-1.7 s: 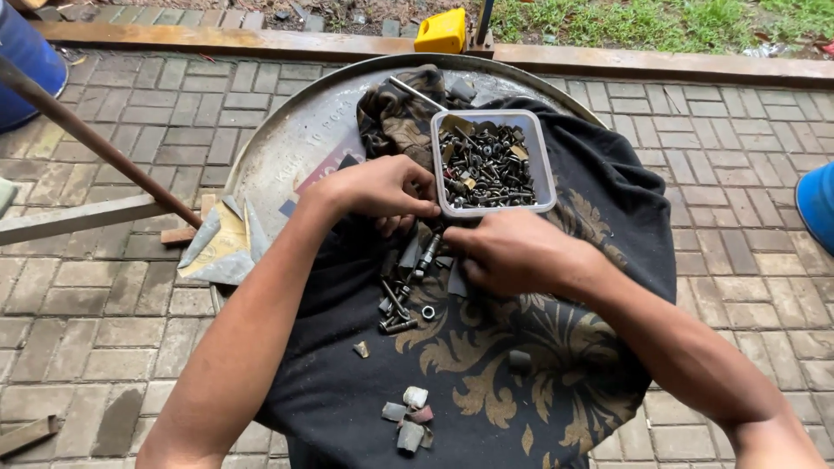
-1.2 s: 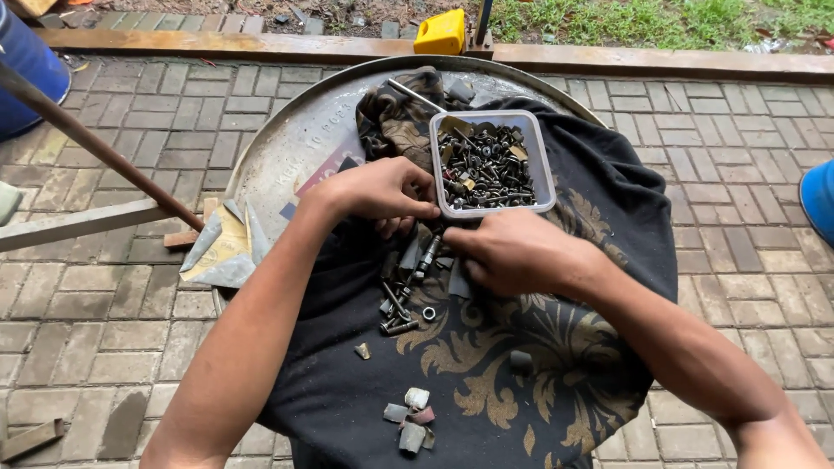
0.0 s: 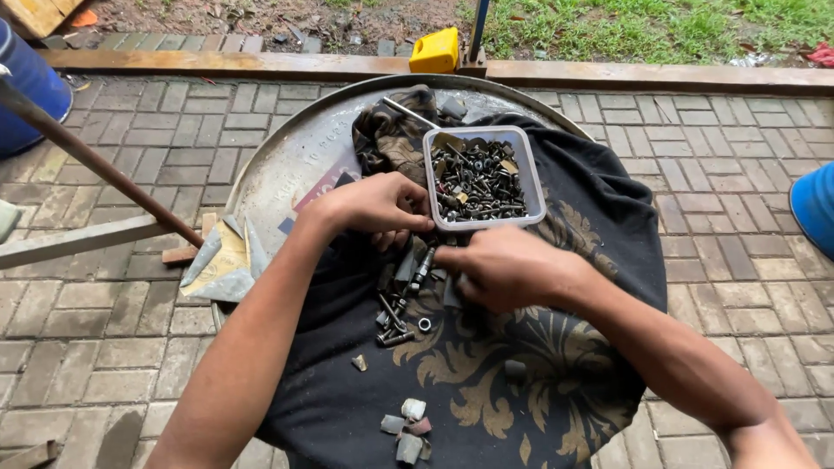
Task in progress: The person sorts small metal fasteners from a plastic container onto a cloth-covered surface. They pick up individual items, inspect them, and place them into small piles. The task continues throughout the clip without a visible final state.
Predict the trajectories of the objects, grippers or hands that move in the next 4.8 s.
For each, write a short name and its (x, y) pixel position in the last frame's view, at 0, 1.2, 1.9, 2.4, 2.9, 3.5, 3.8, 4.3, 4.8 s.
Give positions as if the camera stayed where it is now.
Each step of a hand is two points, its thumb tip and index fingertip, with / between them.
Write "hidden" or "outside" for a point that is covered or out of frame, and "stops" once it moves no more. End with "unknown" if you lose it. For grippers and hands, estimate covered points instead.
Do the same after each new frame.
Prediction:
right hand: (460, 286)/(451, 269) (462, 299)/(452, 285) (462, 284)/(452, 270) (459, 289)/(452, 275) (454, 291)/(435, 274) (453, 280)/(438, 264) (456, 273)/(442, 259) (462, 229)/(466, 266) (467, 227)/(477, 268)

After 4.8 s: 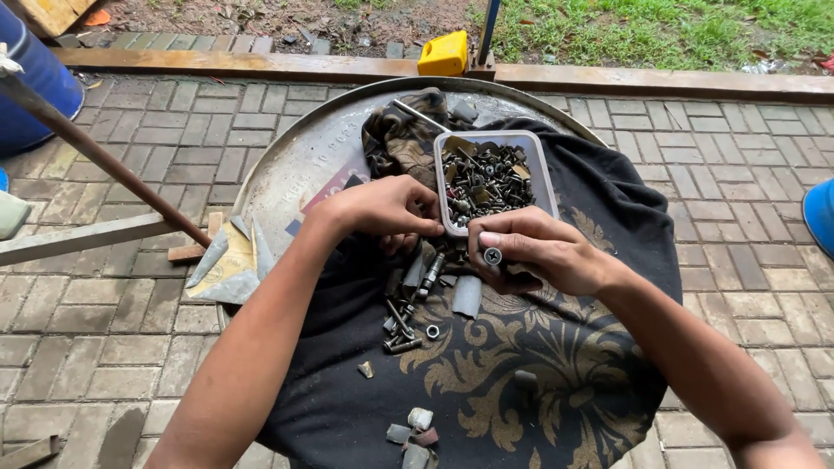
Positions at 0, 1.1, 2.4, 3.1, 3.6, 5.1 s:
left hand: (437, 233)/(430, 234) (436, 230)/(431, 235) (440, 244)/(430, 244) (450, 248)/(437, 243) (447, 245)/(441, 243) (444, 241)/(435, 239)
right hand: (481, 234)/(491, 277) (479, 240)/(481, 237) (508, 186)/(506, 179) (522, 149)/(530, 137) (501, 165)/(508, 160) (529, 151)/(527, 141)

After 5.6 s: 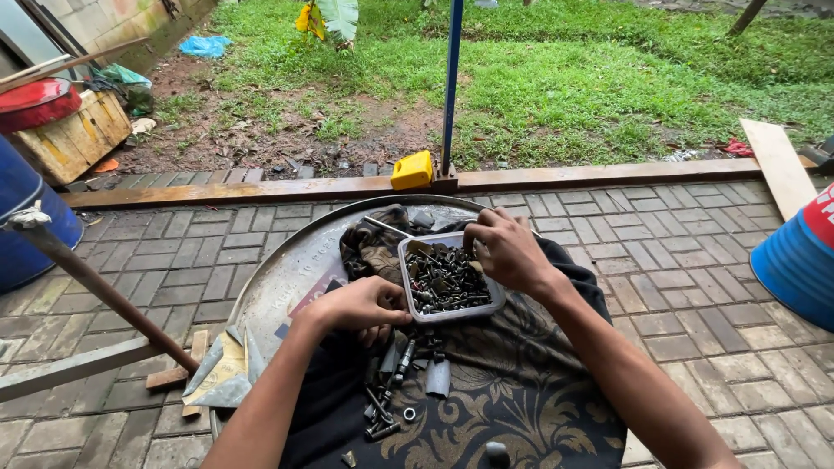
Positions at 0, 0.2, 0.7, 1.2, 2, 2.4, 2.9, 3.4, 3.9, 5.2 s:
right hand: (475, 246)/(469, 244) (475, 248)/(471, 245) (460, 255)/(459, 248) (474, 250)/(464, 262) (470, 270)/(468, 264) (469, 263)/(473, 258) (454, 275)/(460, 265) (461, 260)/(458, 252) (458, 270)/(463, 260) (448, 278)/(451, 267)

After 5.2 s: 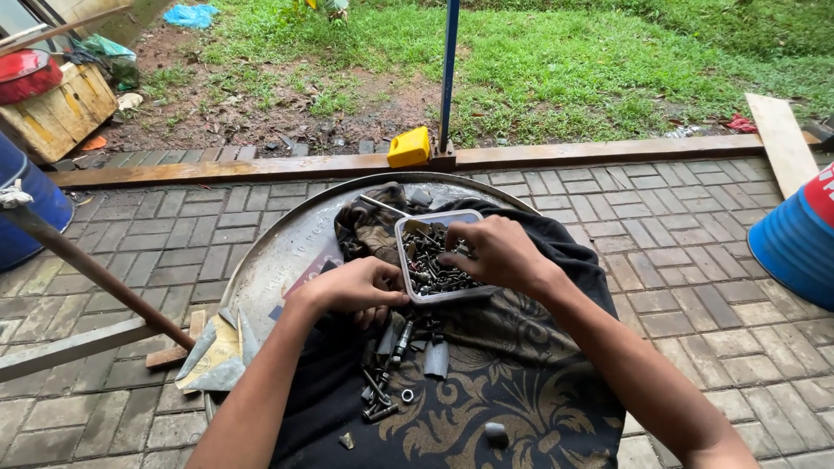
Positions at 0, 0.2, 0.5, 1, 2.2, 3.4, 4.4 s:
small round metal nut: hidden hidden (468, 225) (464, 251) hidden hidden hidden
right hand: (446, 259)/(450, 247) (454, 259)/(455, 252) (463, 242)/(461, 225) (458, 257)/(457, 250) (450, 269)/(451, 261) (447, 275)/(451, 269) (453, 265)/(449, 256)

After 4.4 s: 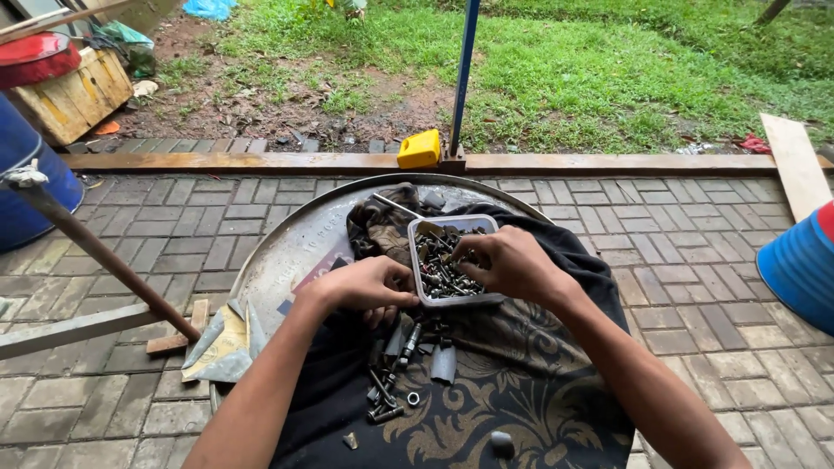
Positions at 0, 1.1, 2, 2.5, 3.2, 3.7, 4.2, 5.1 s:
right hand: (465, 269)/(461, 260) (454, 277)/(454, 262) (454, 269)/(452, 260) (462, 277)/(454, 275) (458, 270)/(444, 257) (447, 288)/(434, 274) (445, 278)/(431, 247) (455, 278)/(446, 266)

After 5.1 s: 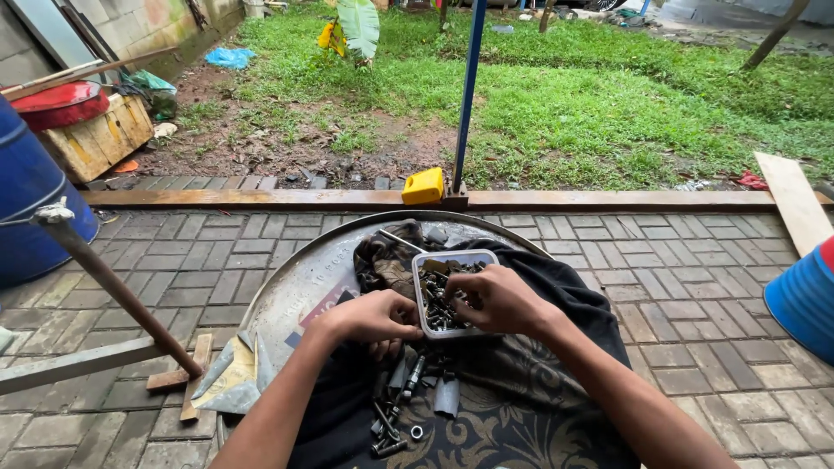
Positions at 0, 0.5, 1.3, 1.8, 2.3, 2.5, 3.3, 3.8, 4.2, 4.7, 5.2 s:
right hand: (456, 310)/(448, 298) (453, 315)/(440, 290) (459, 305)/(457, 299) (474, 294)/(462, 281) (447, 390)/(453, 381) (450, 396)/(448, 403) (460, 391)/(454, 388) (460, 393)/(456, 377) (455, 409)/(445, 392) (449, 411)/(444, 389) (449, 411)/(444, 392)

